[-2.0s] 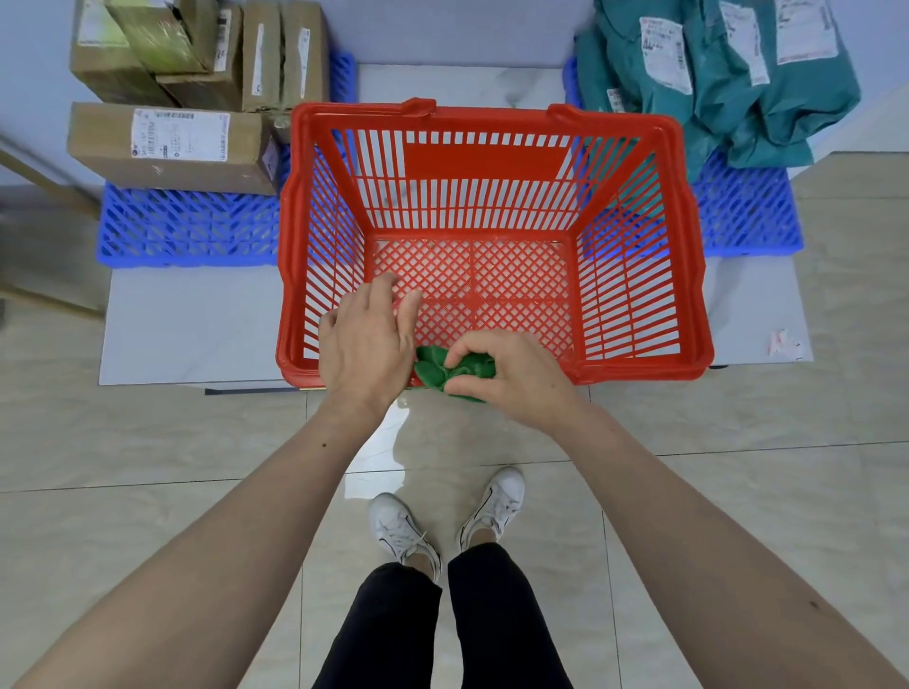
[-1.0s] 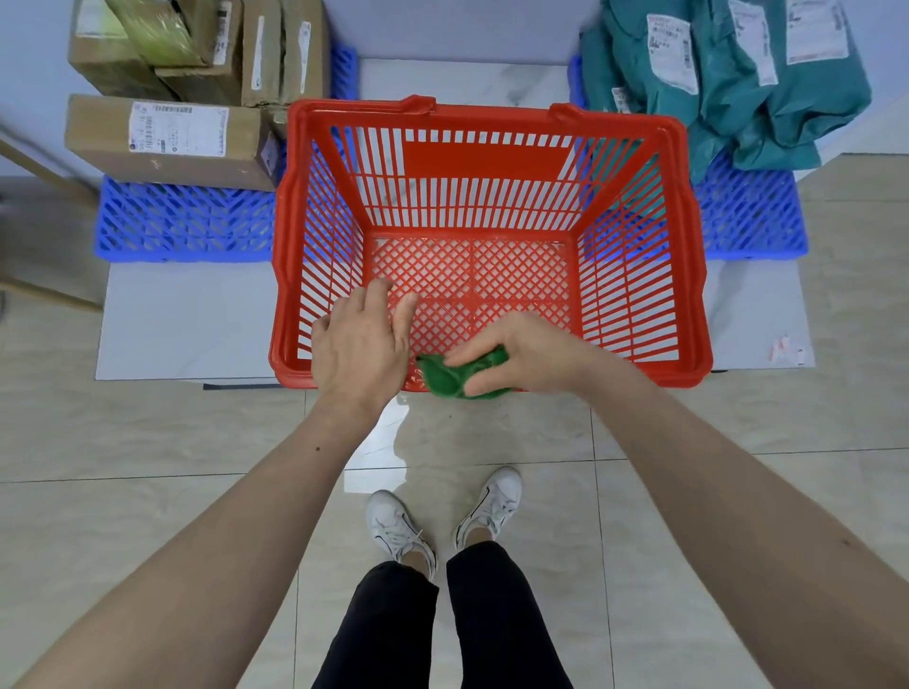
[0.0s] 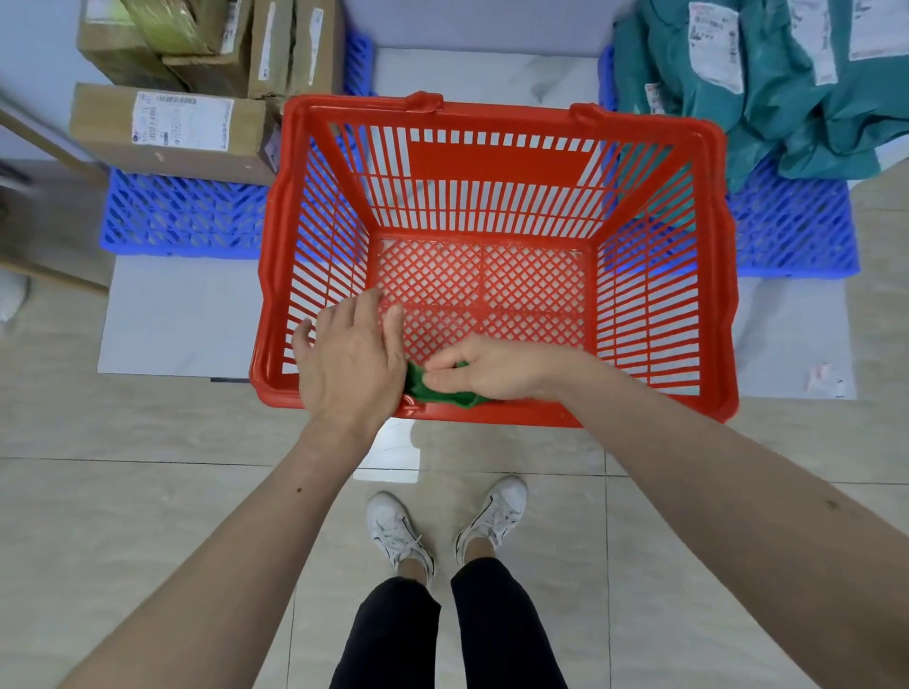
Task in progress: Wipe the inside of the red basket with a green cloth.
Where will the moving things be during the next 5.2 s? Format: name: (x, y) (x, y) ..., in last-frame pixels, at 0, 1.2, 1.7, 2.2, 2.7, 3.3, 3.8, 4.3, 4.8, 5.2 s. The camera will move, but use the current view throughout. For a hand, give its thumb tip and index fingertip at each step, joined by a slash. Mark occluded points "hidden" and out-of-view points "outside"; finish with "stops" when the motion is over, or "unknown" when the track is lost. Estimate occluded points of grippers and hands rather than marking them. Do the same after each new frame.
green cloth: (440, 386) (456, 378) (460, 384) (562, 364) (427, 267) (408, 290) (464, 251) (544, 260) (517, 281) (507, 296)
left hand: (391, 308)/(376, 299) (396, 305)/(372, 305) (391, 303)/(371, 301) (403, 303)/(385, 287) (401, 205)/(378, 93) (426, 208)/(401, 97) (435, 200)/(401, 92) (496, 209)/(502, 113) stops
right hand: (428, 381)/(428, 387) (438, 358)/(418, 349) (440, 362)/(420, 372) (565, 335)/(531, 355) (409, 305)/(416, 256) (430, 294)/(396, 278) (464, 290)/(435, 261) (545, 290)/(534, 249) (517, 309)/(496, 273) (503, 325)/(495, 294)

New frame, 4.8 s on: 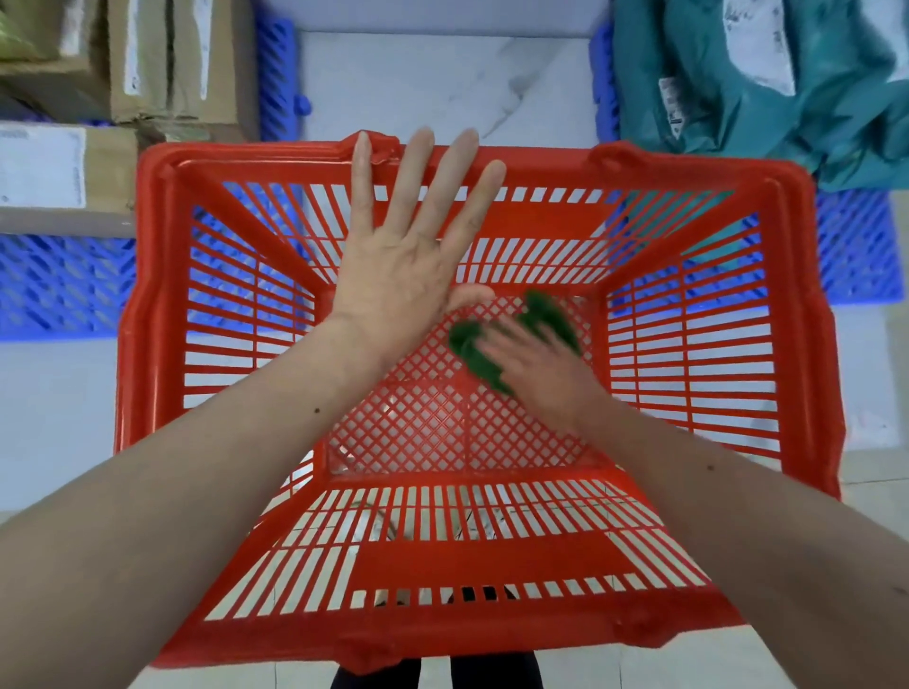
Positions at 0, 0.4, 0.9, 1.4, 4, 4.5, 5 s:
green cloth: (508, 341) (499, 365) (498, 417) (472, 430) hidden hidden (486, 392)
right hand: (511, 375)/(482, 332) (498, 408)/(482, 359) (521, 465)/(480, 447) (456, 483)/(427, 469) unknown

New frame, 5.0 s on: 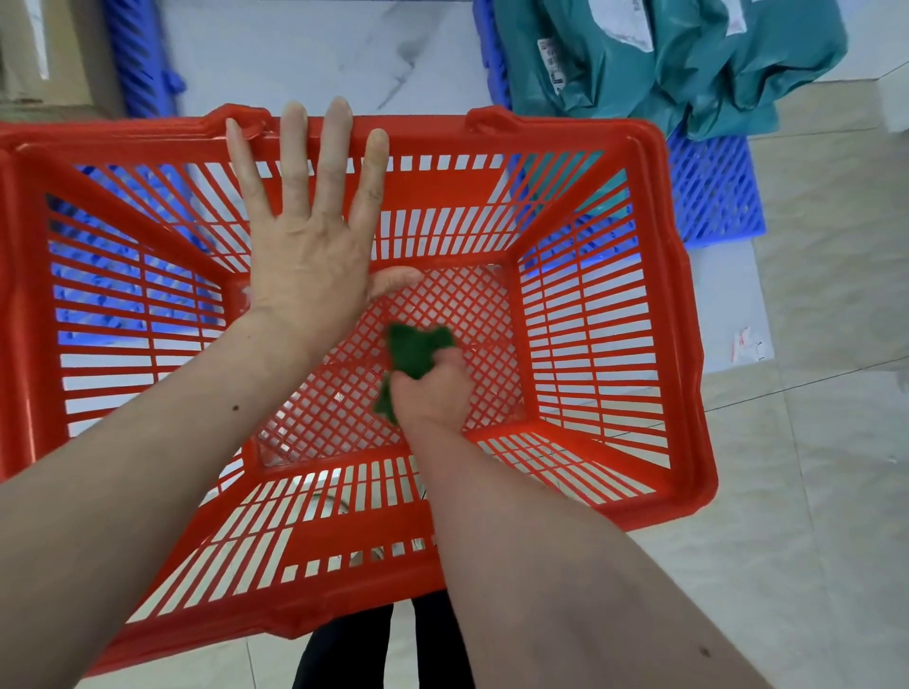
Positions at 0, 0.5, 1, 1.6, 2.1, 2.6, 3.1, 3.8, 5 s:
green cloth: (413, 362) (415, 336) (385, 362) (460, 373) (505, 416) (460, 317) (425, 336) (343, 320) (291, 317)
left hand: (419, 260)/(367, 113) (417, 264)/(369, 120) (415, 260)/(371, 119) (411, 259)/(369, 120) (409, 261)/(370, 121) (412, 260)/(369, 117) (399, 261)/(368, 125) (303, 253)/(215, 90) (317, 246)/(211, 89)
right hand: (405, 373)/(441, 352) (373, 382)/(384, 327) (390, 408)/(369, 368) (477, 391)/(446, 346) (516, 413)/(483, 396) (450, 330)/(466, 286) (438, 348)/(438, 327) (370, 366)/(312, 319) (266, 366)/(235, 335)

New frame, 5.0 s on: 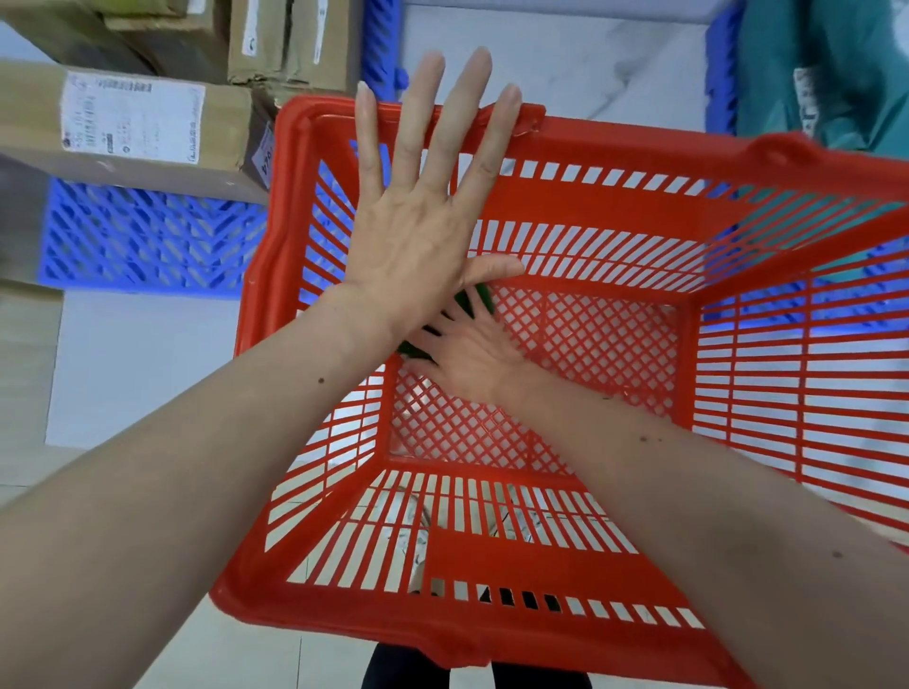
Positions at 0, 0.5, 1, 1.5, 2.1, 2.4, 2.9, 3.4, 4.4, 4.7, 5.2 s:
green cloth: (452, 315) (626, 327) (587, 342) (542, 423) (824, 243) (854, 195) outside outside (311, 271) (294, 448) (627, 504)
left hand: (529, 253)/(491, 82) (533, 269)/(539, 124) (532, 268)/(541, 122) (530, 273)/(542, 125) (621, 321)/(650, 132) (707, 306)/(742, 134) (710, 318)/(746, 140) (646, 298)/(671, 107) (250, 284)/(185, 183) (207, 225)/(200, 179) (341, 392)/(264, 258)
right hand: (418, 357)/(397, 321) (619, 374)/(617, 316) (611, 371)/(586, 324) (539, 448)/(487, 445) (838, 228)/(811, 186) (890, 227)/outside outside outside (314, 270)/(291, 214) (304, 449)/(244, 402) (571, 503)/(648, 405)

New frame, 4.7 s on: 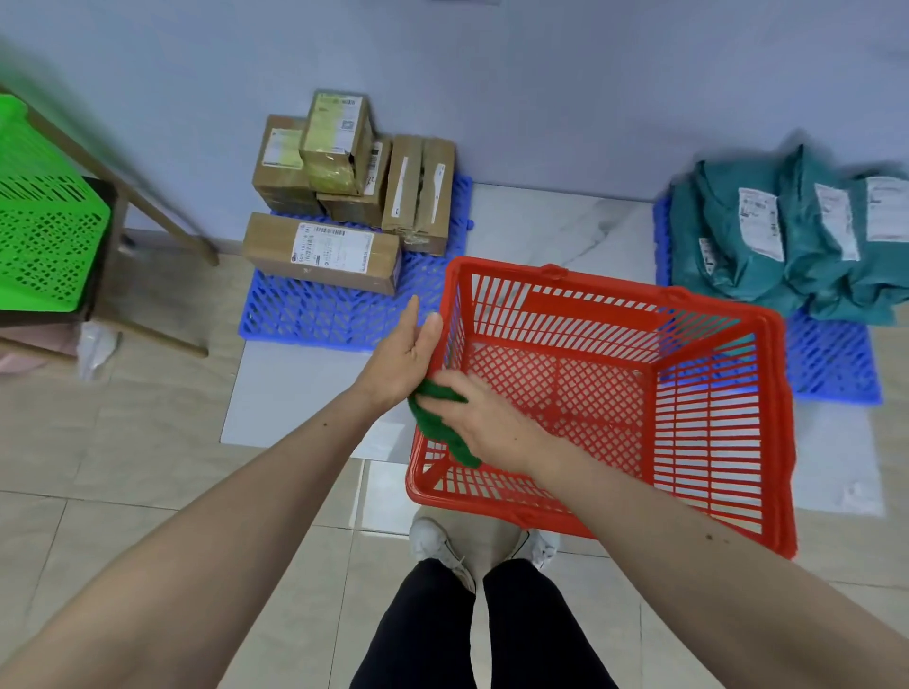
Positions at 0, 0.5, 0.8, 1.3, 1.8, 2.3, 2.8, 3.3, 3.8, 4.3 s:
red plastic basket: (585, 406) (585, 406) (583, 404) (580, 403) (590, 395) (552, 353) (320, 333) outside outside outside
green cloth: (442, 420) (607, 451) (691, 465) (728, 447) (760, 437) (756, 370) (546, 286) (188, 270) outside outside
left hand: (441, 316)/(416, 293) (471, 391)/(434, 328) (452, 398)/(420, 330) (431, 393)/(413, 361) (433, 384)/(415, 357) (337, 364)/(319, 334) outside outside outside outside
right hand: (446, 422)/(420, 395) (580, 444)/(615, 406) (678, 471)/(697, 464) (703, 451)/(725, 444) (731, 434)/(765, 435) (736, 363)/(761, 365) (522, 278)/(552, 266) (142, 266)/(202, 257) outside outside

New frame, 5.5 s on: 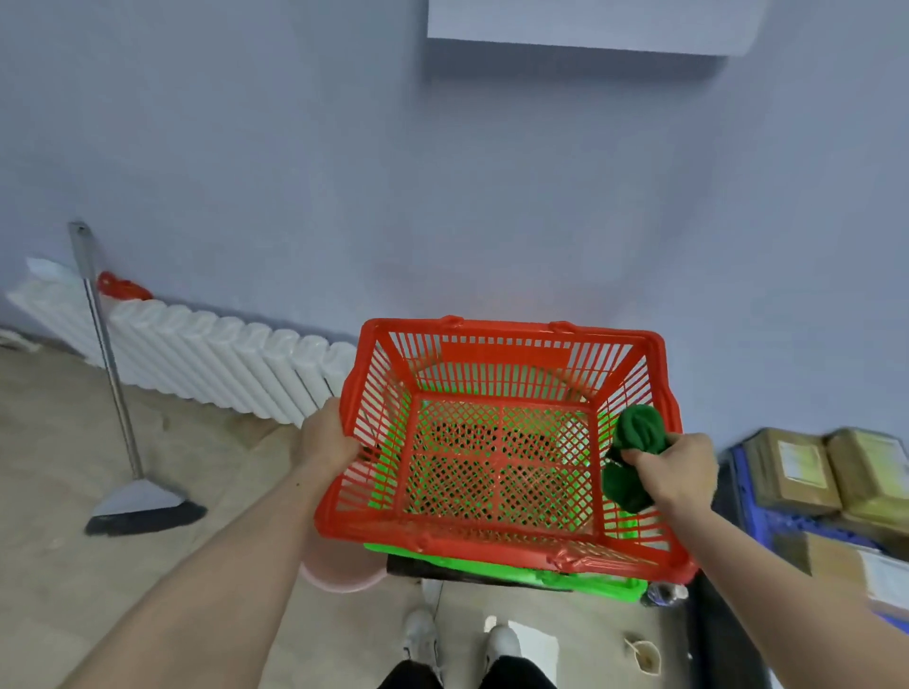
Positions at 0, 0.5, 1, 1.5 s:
red plastic basket: (504, 449) (500, 466) (503, 477) (503, 480)
green cloth: (635, 456) (624, 485) (614, 496) (609, 502)
left hand: (365, 440)/(348, 415) (375, 441)/(359, 421) (390, 459)/(380, 442) (391, 466)/(391, 455)
right hand: (624, 453)/(639, 455) (610, 477)/(628, 481) (601, 493)/(625, 496) (593, 502)/(619, 507)

